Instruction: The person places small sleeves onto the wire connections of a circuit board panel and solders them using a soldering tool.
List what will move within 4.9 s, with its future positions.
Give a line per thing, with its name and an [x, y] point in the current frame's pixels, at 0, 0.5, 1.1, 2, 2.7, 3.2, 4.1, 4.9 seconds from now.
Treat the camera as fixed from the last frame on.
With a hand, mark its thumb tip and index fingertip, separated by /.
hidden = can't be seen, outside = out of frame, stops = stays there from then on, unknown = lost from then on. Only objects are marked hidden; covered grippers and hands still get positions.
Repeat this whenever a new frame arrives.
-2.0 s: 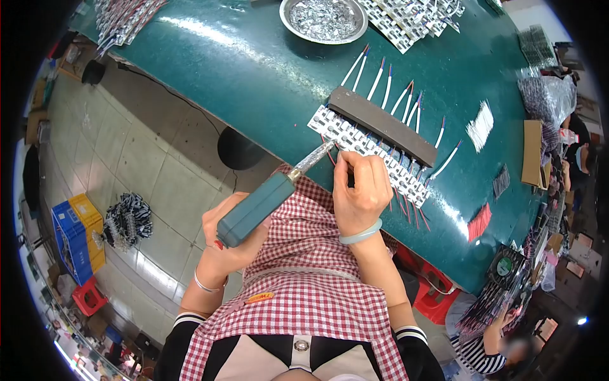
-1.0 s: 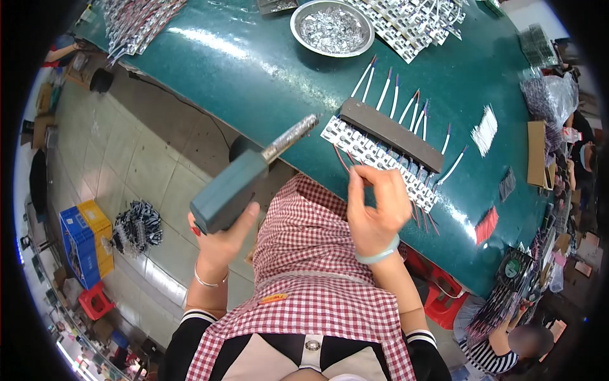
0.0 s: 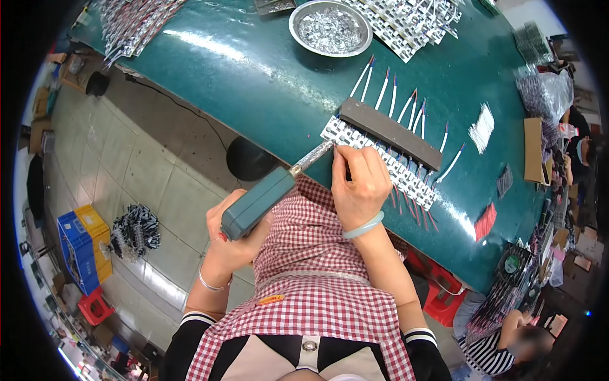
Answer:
green soldering gun: [272, 190] [262, 191] [177, 140] [286, 178] [353, 218] [370, 238] [386, 247] [381, 251]
small white sleeve: hidden hidden hidden hidden [462, 199] [451, 204] [431, 212] [430, 210]
left hand: [270, 215]/[262, 206] [264, 219]/[258, 205] [243, 141]/[212, 109] [314, 215]/[285, 175] [362, 258]/[352, 221] [373, 272]/[372, 248] [376, 262]/[380, 251] [373, 262]/[379, 251]
right hand: [338, 153]/[341, 150] [338, 152]/[342, 150] [390, 210]/[396, 212] [484, 141]/[483, 141] [466, 205]/[469, 202] [455, 219]/[457, 212] [437, 220]/[439, 213] [433, 221]/[437, 212]

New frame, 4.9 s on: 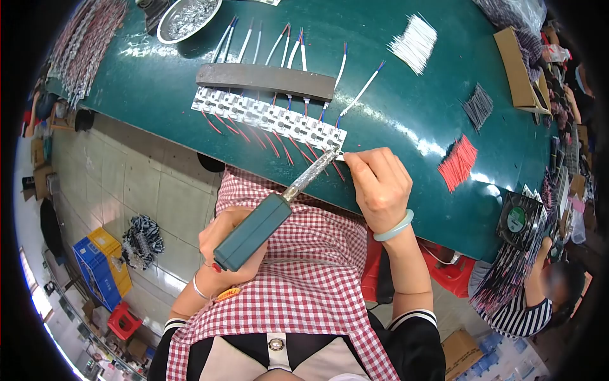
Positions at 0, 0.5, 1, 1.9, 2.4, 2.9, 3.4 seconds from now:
green soldering gun: [267, 216] [254, 214] [252, 209] [252, 208] [257, 208] [262, 208] [255, 212]
small white sleeve: [341, 156] [333, 154] [326, 152] [325, 153] [330, 149] [331, 150] hidden
left hand: [261, 231]/[259, 217] [250, 227]/[248, 212] [248, 224]/[242, 210] [246, 224]/[240, 208] [249, 224]/[245, 209] [252, 229]/[244, 215] [249, 232]/[241, 218]
right hand: [353, 171]/[351, 156] [350, 164]/[342, 152] [341, 159]/[333, 148] [344, 160]/[334, 149] [348, 156]/[339, 145] [350, 158]/[340, 145] [354, 163]/[342, 149]

